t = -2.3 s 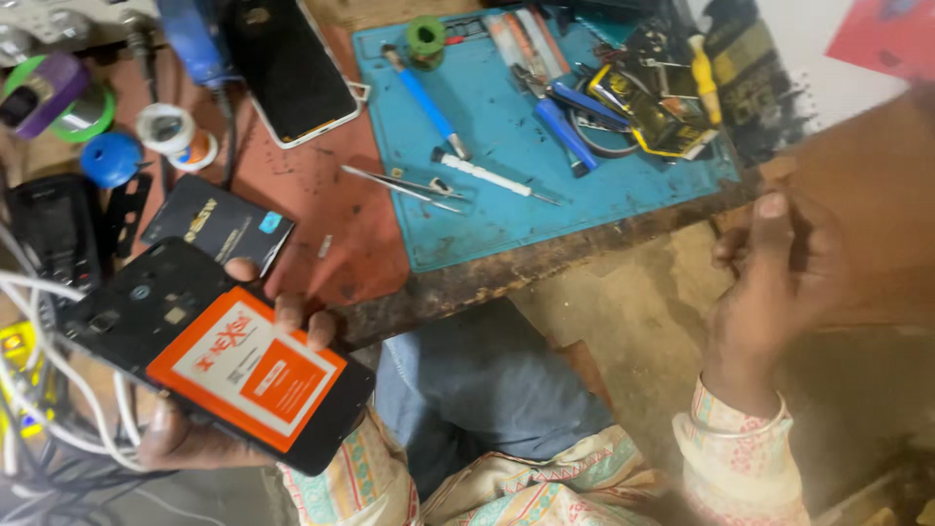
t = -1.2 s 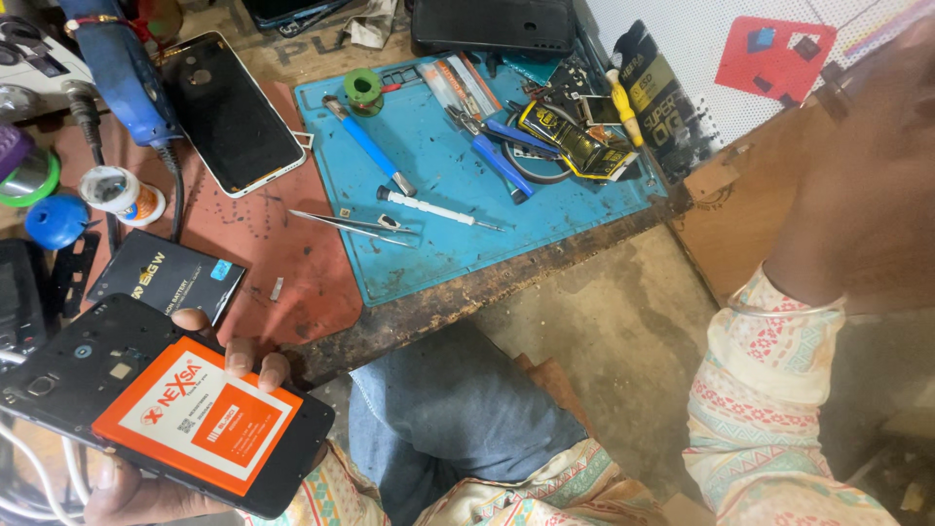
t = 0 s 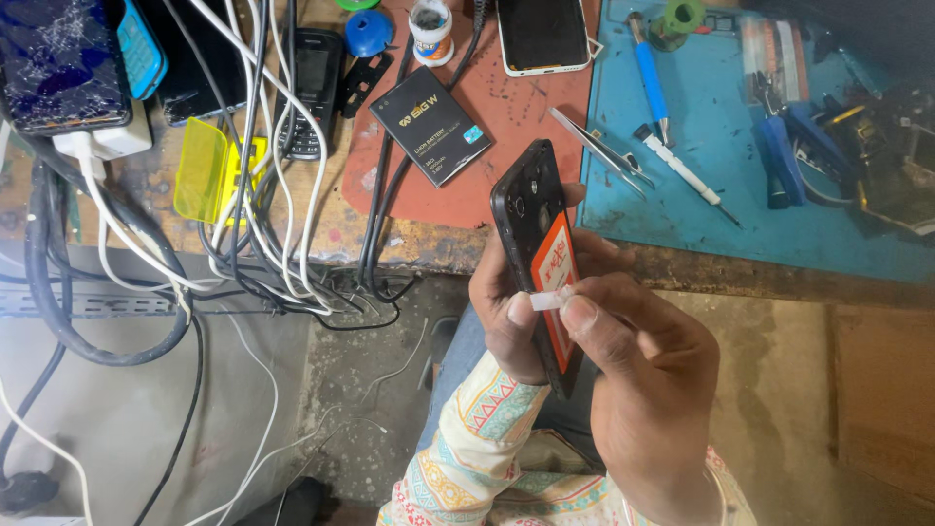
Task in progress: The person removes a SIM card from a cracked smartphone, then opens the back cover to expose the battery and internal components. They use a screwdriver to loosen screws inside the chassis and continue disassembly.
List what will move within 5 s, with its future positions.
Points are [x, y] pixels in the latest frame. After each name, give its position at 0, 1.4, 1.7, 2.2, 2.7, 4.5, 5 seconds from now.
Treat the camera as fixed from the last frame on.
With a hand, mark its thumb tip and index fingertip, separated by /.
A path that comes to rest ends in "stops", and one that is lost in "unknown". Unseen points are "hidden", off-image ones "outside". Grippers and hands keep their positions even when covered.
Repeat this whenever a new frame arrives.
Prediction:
black smartphone with orange battery: [544, 266] [546, 273] [539, 272] [522, 265] [562, 250] [491, 232] [457, 245]
pale green phone back cover: [542, 23] [542, 23] [542, 23] [542, 23] [542, 23] [542, 23] [616, 43]
small strip of translucent tape: [549, 300] [549, 293] [533, 280] [509, 259] hidden hidden [415, 215]
left hand: [519, 302]/[555, 193] [521, 313]/[566, 213] [509, 313]/[569, 207] [469, 280]/[534, 191] [575, 263]/[504, 174] [462, 221]/[462, 168] [383, 228]/[442, 156]
right hand: [583, 315]/[570, 300] [572, 314]/[576, 284] [549, 390]/[542, 280] [578, 368]/[586, 263] [634, 305]/[628, 274] [640, 107]/[645, 98] unknown

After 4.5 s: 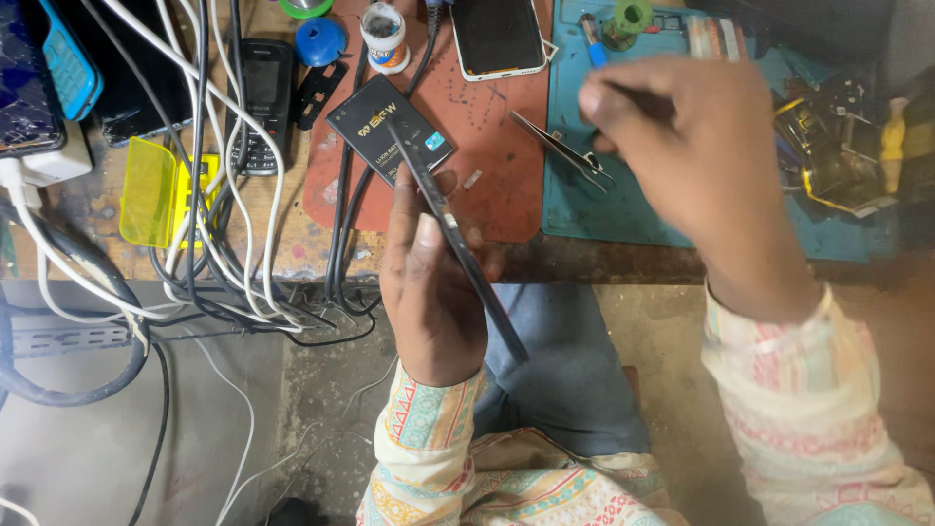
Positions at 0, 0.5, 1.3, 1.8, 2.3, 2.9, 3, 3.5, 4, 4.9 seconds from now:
black smartphone with orange battery: [454, 237] [420, 251] [453, 230] [461, 239] [488, 246] [461, 234] [465, 236] [492, 250] [484, 230] [499, 271]
pale green phone back cover: [498, 29] [566, 46] [720, 82] [611, 157] [602, 177] [507, 204] [491, 214] [504, 222] [479, 212] [506, 235]
small strip of translucent tape: hidden [375, 223] [410, 219] [417, 235] [450, 240] hidden hidden hidden hidden hidden
left hand: [423, 228]/[423, 173] [343, 238]/[401, 162] [370, 236]/[446, 163] [350, 252]/[484, 183] [386, 251]/[527, 206] [433, 250]/[510, 201] [441, 246]/[517, 202] [464, 242]/[494, 177] [465, 231]/[452, 165] [413, 248]/[438, 220]

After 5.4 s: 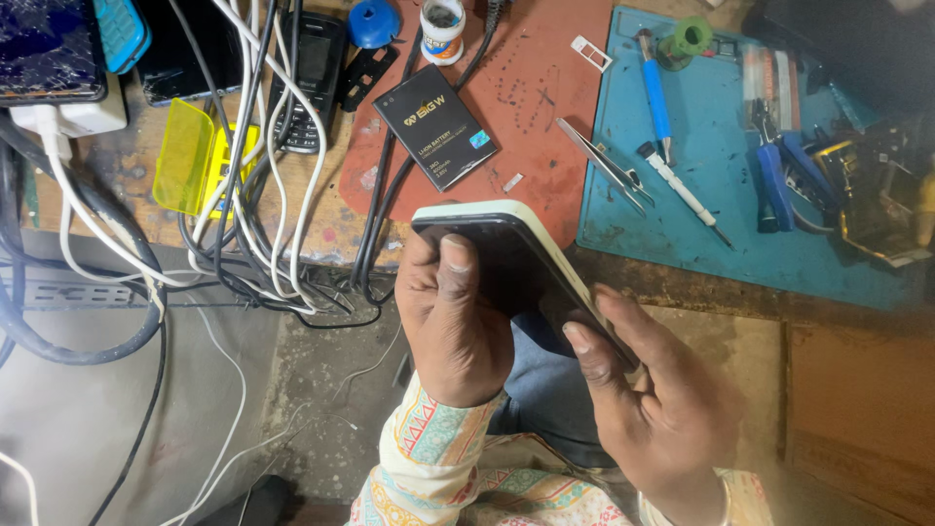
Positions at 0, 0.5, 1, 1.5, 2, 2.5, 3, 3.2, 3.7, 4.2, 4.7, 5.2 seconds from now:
black smartphone with orange battery: [523, 281] [524, 278] [524, 275] [525, 276] [525, 278] [522, 280] [525, 284] [527, 280] [578, 322] [589, 327] [595, 346] [558, 268]
pale green phone back cover: [548, 251] [559, 243] [562, 244] [563, 244] [563, 245] [563, 247] [567, 250] [581, 252] [579, 309] [589, 318] [595, 339] [559, 244]
left hand: [474, 252]/[474, 220] [561, 295]/[494, 209] [564, 295]/[497, 210] [563, 296]/[496, 205] [564, 297]/[497, 210] [563, 302]/[495, 204] [566, 303]/[494, 203] [573, 307]/[502, 215] [581, 344]/[558, 284] [554, 340]/[553, 301] [547, 355]/[550, 319] [508, 279]/[501, 238]
right hand: [581, 341]/[612, 300] [586, 339]/[614, 300] [587, 342]/[617, 305] [588, 344]/[620, 308] [589, 345]/[625, 308] [589, 350]/[618, 311] [594, 355]/[621, 317] [600, 340]/[643, 282] [632, 339]/[649, 300] [638, 345]/[646, 309] [641, 364]/[656, 325] [600, 284]/[642, 219]

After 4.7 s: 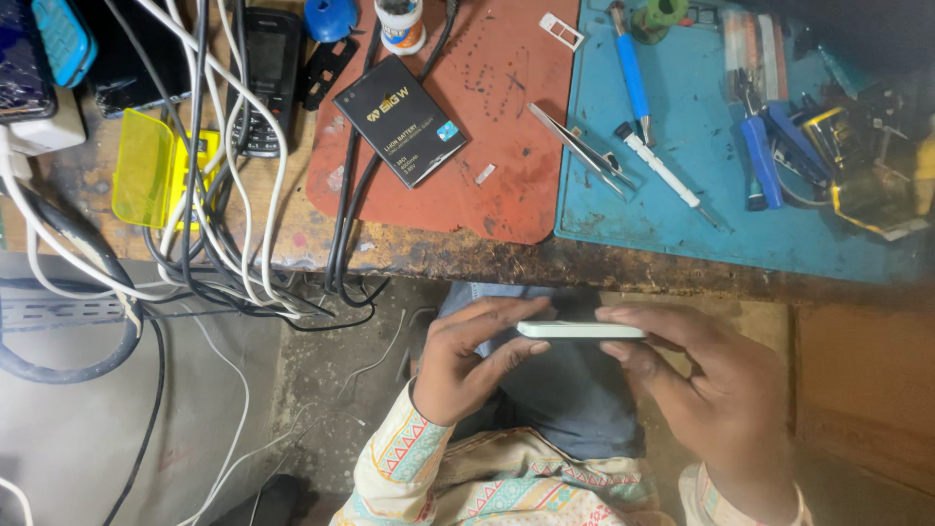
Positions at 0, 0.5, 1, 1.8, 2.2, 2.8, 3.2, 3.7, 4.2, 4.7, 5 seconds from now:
black smartphone with orange battery: [581, 336] [530, 261] [502, 255] [522, 264] [550, 279] [569, 282] [547, 245] [450, 251] [413, 221] [413, 216] [419, 223]
pale green phone back cover: [581, 329] [530, 236] [491, 241] [522, 244] [561, 259] [570, 266] [555, 219] [427, 151] [376, 108] [380, 99] [389, 106]
left hand: [534, 347]/[535, 310] [483, 274]/[470, 233] [480, 268]/[471, 227] [432, 282]/[418, 239] [545, 315]/[526, 248] [533, 312]/[517, 246] [491, 263]/[479, 213] [322, 296]/[431, 160] [262, 230]/[398, 136] [258, 217]/[399, 127] [261, 221]/[424, 141]
right hand: [630, 352]/[642, 312] [575, 276]/[610, 206] [527, 256]/[524, 221] [606, 255]/[617, 211] [589, 288]/[624, 213] [649, 275]/[671, 233] [636, 228]/[683, 173] [532, 273]/[534, 231] [620, 252]/[643, 226] [635, 252]/[657, 234] [634, 246]/[653, 227]

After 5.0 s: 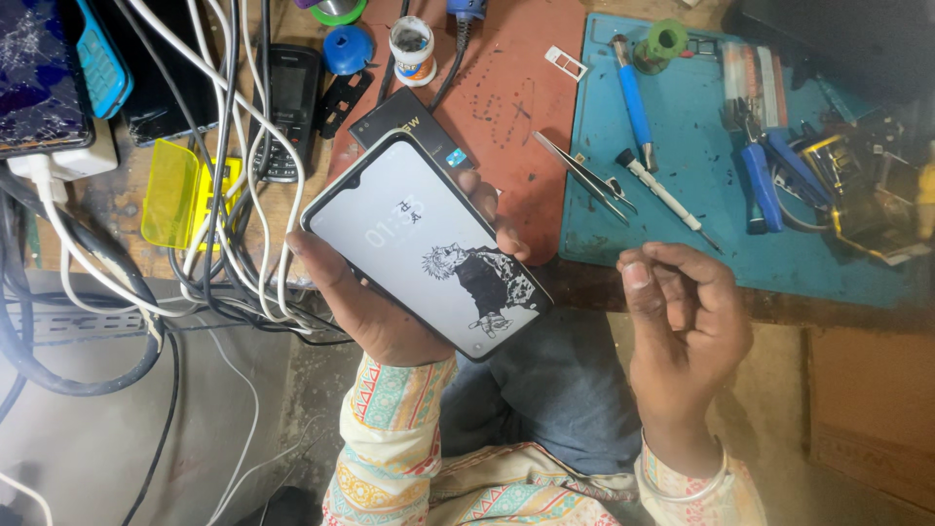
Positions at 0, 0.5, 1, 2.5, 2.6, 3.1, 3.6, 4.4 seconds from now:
black smartphone with orange battery: [427, 244] [419, 239] [421, 233] [452, 236] [449, 224] [459, 278] [471, 343] [365, 221]
pale green phone back cover: [400, 134] [394, 125] [405, 119] [468, 191] [474, 169] [519, 329] [471, 328] [376, 194]
left hand: [277, 242]/[433, 167] [272, 238]/[433, 163] [273, 233]/[427, 162] [419, 258]/[435, 213] [431, 255]/[452, 221] [500, 352]/[532, 290] [433, 338]/[395, 243] [391, 260]/[362, 186]
right hand: [636, 267]/[655, 248] [591, 48]/[594, 33] [556, 58]/[563, 51] [538, 269]/[548, 244] [543, 266]/[547, 241] [632, 377]/[639, 343] [609, 329]/[630, 277] [553, 49]/[565, 40]

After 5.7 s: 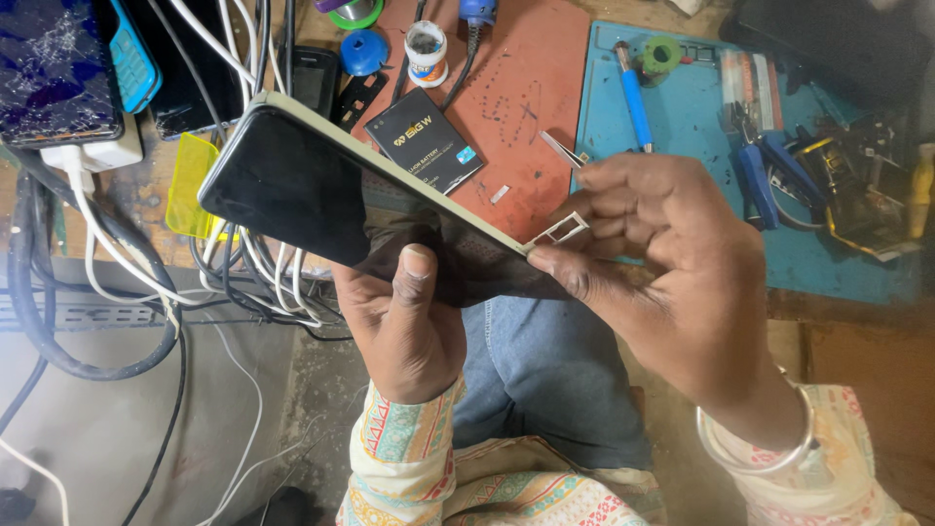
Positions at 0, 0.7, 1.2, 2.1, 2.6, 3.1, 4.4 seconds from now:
black smartphone with orange battery: [380, 216] hidden hidden hidden hidden hidden [581, 393]
pale green phone back cover: [394, 171] [553, 338] [555, 310] [567, 348] [567, 343] [574, 345] [581, 386]
left hand: [421, 253]/[354, 185] [511, 287]/[501, 233] [518, 309]/[534, 279] [547, 317]/[550, 297] [565, 338]/[561, 304] [572, 342]/[566, 302] [594, 423]/[605, 372]
right hand: [556, 257]/[581, 195] [604, 296]/[571, 243] [596, 298]/[589, 246] [590, 322]/[584, 287] [606, 327]/[598, 281] [612, 330]/[606, 289] [609, 407]/[614, 365]

